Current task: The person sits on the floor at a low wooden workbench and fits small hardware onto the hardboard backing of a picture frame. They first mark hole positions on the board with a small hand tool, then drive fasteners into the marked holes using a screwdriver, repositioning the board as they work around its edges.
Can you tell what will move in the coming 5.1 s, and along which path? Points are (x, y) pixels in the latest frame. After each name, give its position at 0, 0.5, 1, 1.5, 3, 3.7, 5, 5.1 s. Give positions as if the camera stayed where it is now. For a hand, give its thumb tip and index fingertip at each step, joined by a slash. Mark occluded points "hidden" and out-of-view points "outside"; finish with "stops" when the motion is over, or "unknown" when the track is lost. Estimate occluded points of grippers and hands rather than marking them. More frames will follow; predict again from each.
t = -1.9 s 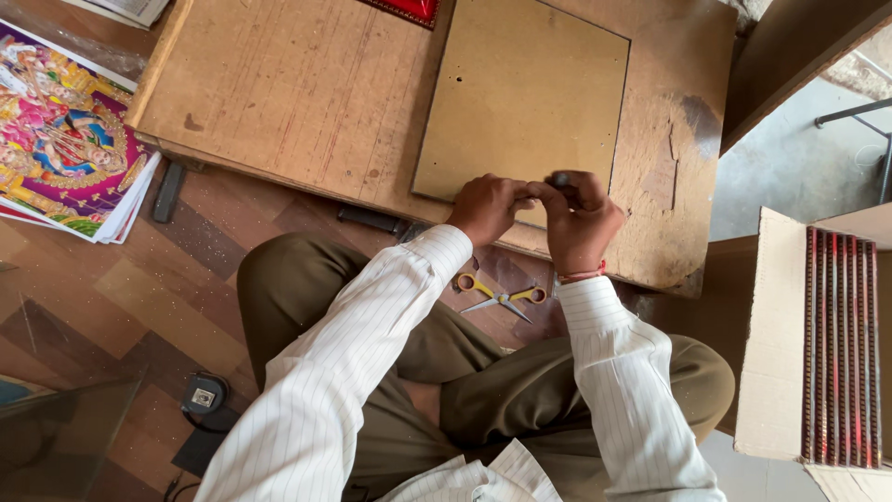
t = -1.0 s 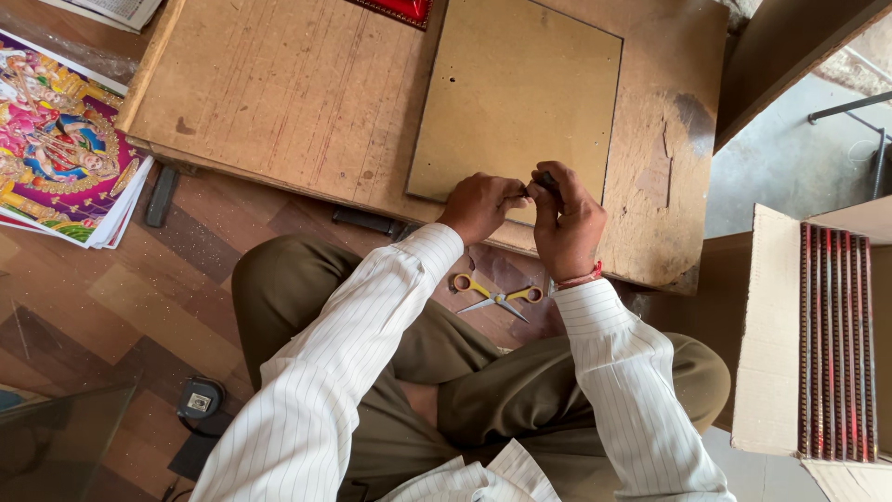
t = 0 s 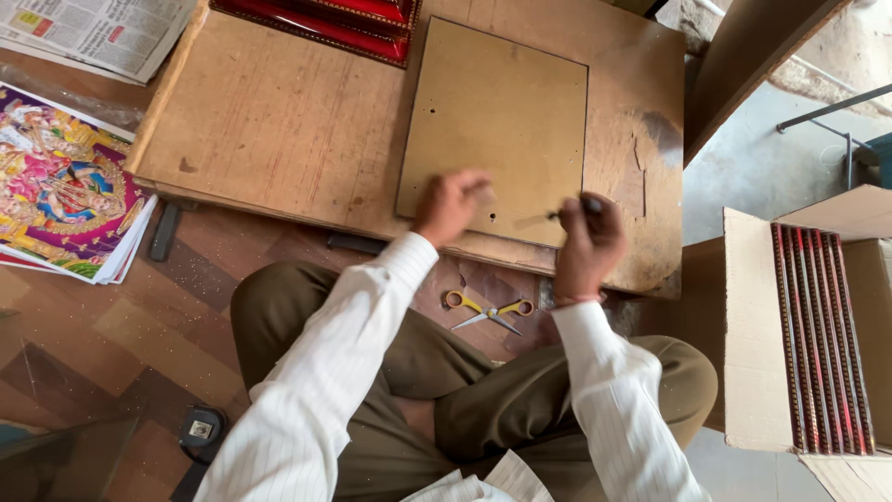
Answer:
brown hardboard frame backing: (498, 134) (500, 151) (495, 183) (488, 163) (495, 152) stops
small dark-handled screwdriver: (585, 206) (523, 256) (590, 261) (599, 195) hidden hidden hidden hidden
left hand: (490, 182)/(494, 172) (451, 106)/(442, 115) (452, 205)/(451, 199) (470, 227)/(467, 231) (431, 185)/(428, 181) (435, 186)/(433, 184) (452, 216)/(455, 216) (451, 216)/(454, 216)
right hand: (568, 204)/(573, 203) (506, 241)/(509, 248) (570, 253)/(574, 245) (577, 193)/(583, 178) (415, 288)/(418, 282) (423, 279)/(422, 265) (463, 271)/(469, 228) (463, 271)/(467, 230)

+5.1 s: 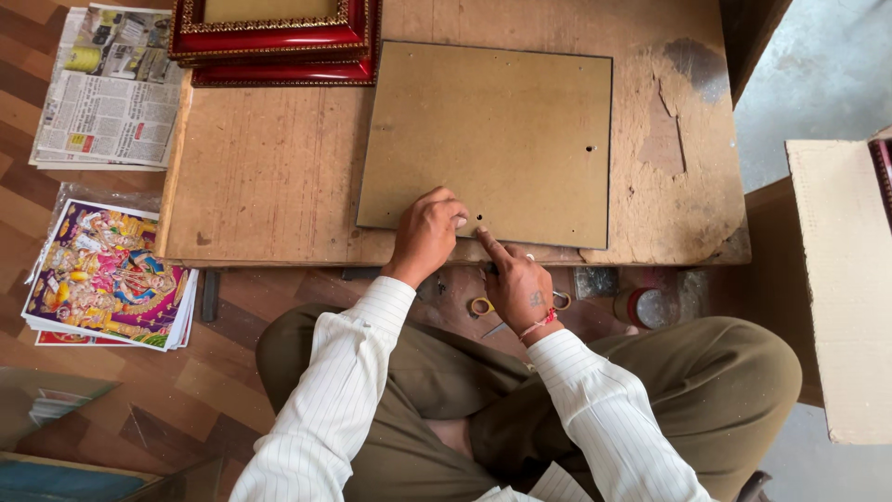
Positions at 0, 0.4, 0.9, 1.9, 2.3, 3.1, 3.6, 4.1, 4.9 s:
small dark-handled screwdriver: hidden hidden (492, 268) (471, 167) (473, 174) (479, 176) (481, 180) (476, 182) (478, 171)
left hand: (459, 217)/(461, 217) (460, 217)/(461, 213) (465, 214)/(463, 209) (479, 201)/(476, 195) (482, 202)/(479, 194) (485, 203)/(482, 193) (487, 203)/(486, 194) stops
right hand: (485, 271)/(478, 228) (487, 271)/(478, 227) (487, 271)/(481, 228) (464, 182)/(449, 139) (468, 187)/(455, 151) (475, 187)/(469, 156) (471, 182)/(472, 159) (463, 182)/(466, 165) (477, 178)/(470, 147)

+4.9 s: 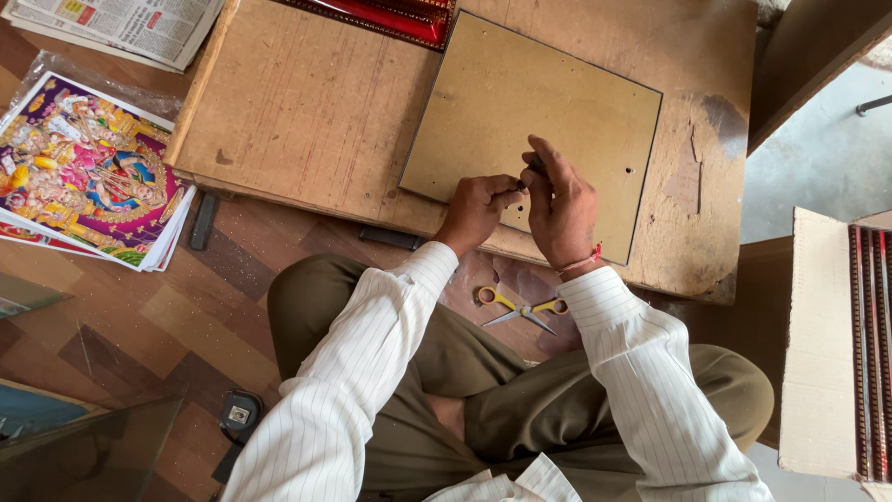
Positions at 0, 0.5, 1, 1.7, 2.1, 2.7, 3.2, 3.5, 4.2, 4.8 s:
small dark-handled screwdriver: (535, 165) (538, 172) (535, 183) (547, 178) (547, 190) (558, 184) (559, 191) (556, 181) (568, 186) (563, 188)
left hand: (520, 193)/(521, 187) (522, 201)/(526, 189) (522, 200)/(526, 192) (535, 205)/(536, 198) (541, 207)/(544, 197) stops
right hand: (531, 171)/(535, 140) (516, 175)/(538, 169) (514, 181)/(536, 180) (531, 182)/(546, 177) (543, 188)/(540, 177) (548, 185)/(552, 181) (551, 186)/(553, 180) (551, 183)/(554, 169) (555, 183)/(562, 184) (553, 187)/(555, 178)

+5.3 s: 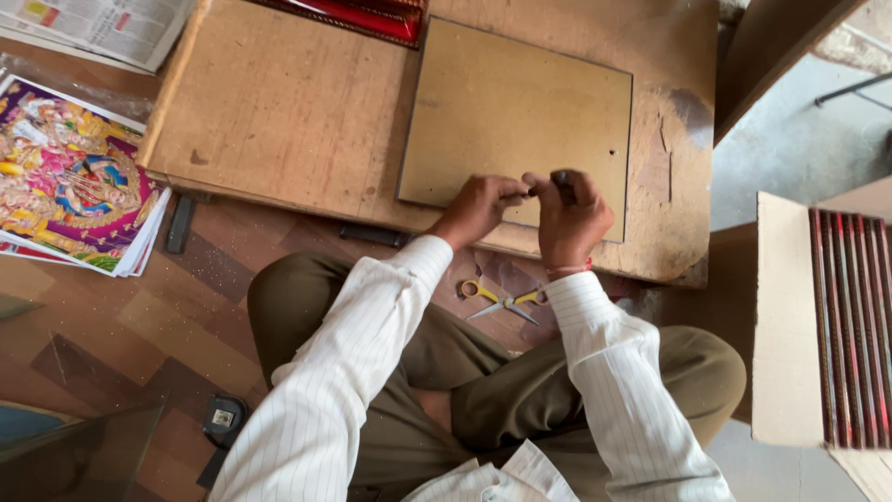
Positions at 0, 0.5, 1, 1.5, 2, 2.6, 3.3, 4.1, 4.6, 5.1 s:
brown hardboard frame backing: (520, 131) (520, 130) (495, 118) stops
small dark-handled screwdriver: (560, 180) (629, 228) (585, 227) (574, 222) (575, 221) (584, 225) (573, 225) (564, 230) stops
left hand: (518, 198)/(527, 190) (414, 165)/(397, 148) (451, 251)/(455, 253) (427, 249)/(424, 256) (430, 245)/(426, 251) (434, 244)/(434, 250) (492, 244)/(495, 241) (522, 222)/(525, 217) (522, 222)/(527, 218) (522, 215)/(529, 210)
right hand: (542, 173)/(554, 183) (608, 216)/(612, 223) (563, 217)/(575, 224) (557, 215)/(563, 216) (555, 214)/(562, 220) (561, 215)/(568, 221) (550, 222)/(563, 231) (541, 224)/(551, 234) stops

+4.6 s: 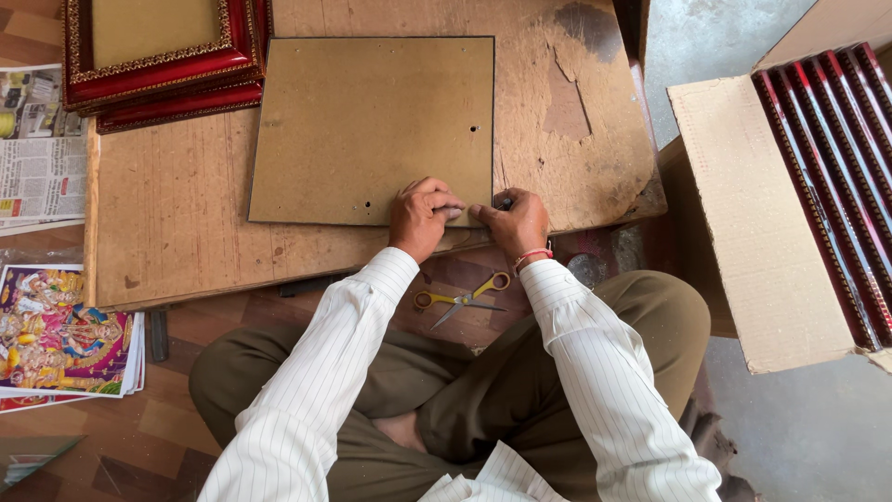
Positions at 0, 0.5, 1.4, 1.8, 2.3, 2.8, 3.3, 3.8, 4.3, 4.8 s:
small dark-handled screwdriver: (502, 202) (502, 202) (504, 201) (538, 184) (482, 169) (463, 182) (461, 184) (463, 185) (481, 178) (469, 171)
left hand: (456, 212)/(458, 207) (453, 206)/(456, 198) (458, 207)/(456, 202) (462, 200)/(462, 194) (481, 193)/(479, 184) (476, 198)/(473, 188) (471, 198)/(470, 192) (472, 201)/(471, 195) (478, 200)/(477, 190) (482, 193)/(477, 187)
right hand: (475, 208)/(494, 210) (474, 208)/(493, 211) (476, 210)/(497, 210) (507, 182)/(526, 172) (471, 176)/(464, 151) (465, 192)/(454, 169) (462, 192)/(450, 173) (462, 193)/(452, 175) (469, 187)/(476, 171) (473, 176)/(461, 145)

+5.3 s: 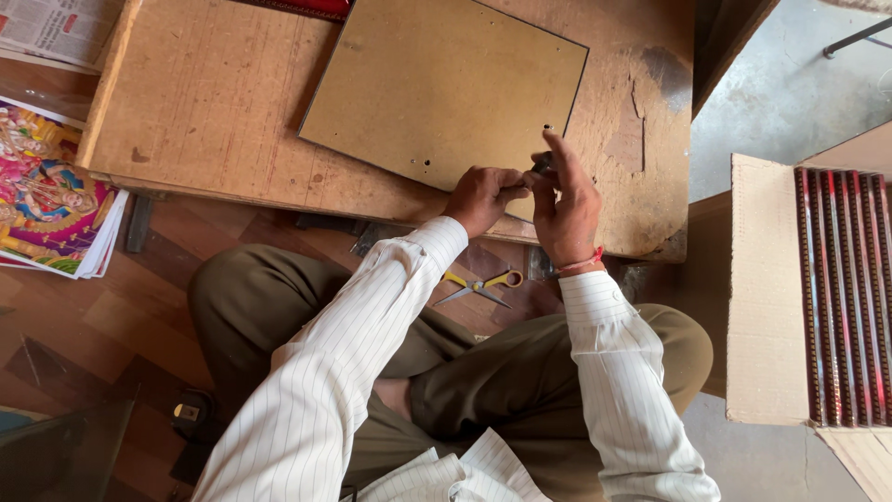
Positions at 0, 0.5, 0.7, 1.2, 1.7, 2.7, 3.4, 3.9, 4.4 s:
right hand: (540, 175)/(549, 137) (533, 168)/(548, 150) (530, 170)/(549, 151) (524, 164)/(544, 138) (528, 162)/(548, 151) (538, 166)/(542, 137) (538, 163)/(536, 131) (534, 165)/(544, 131) (531, 164)/(548, 148)

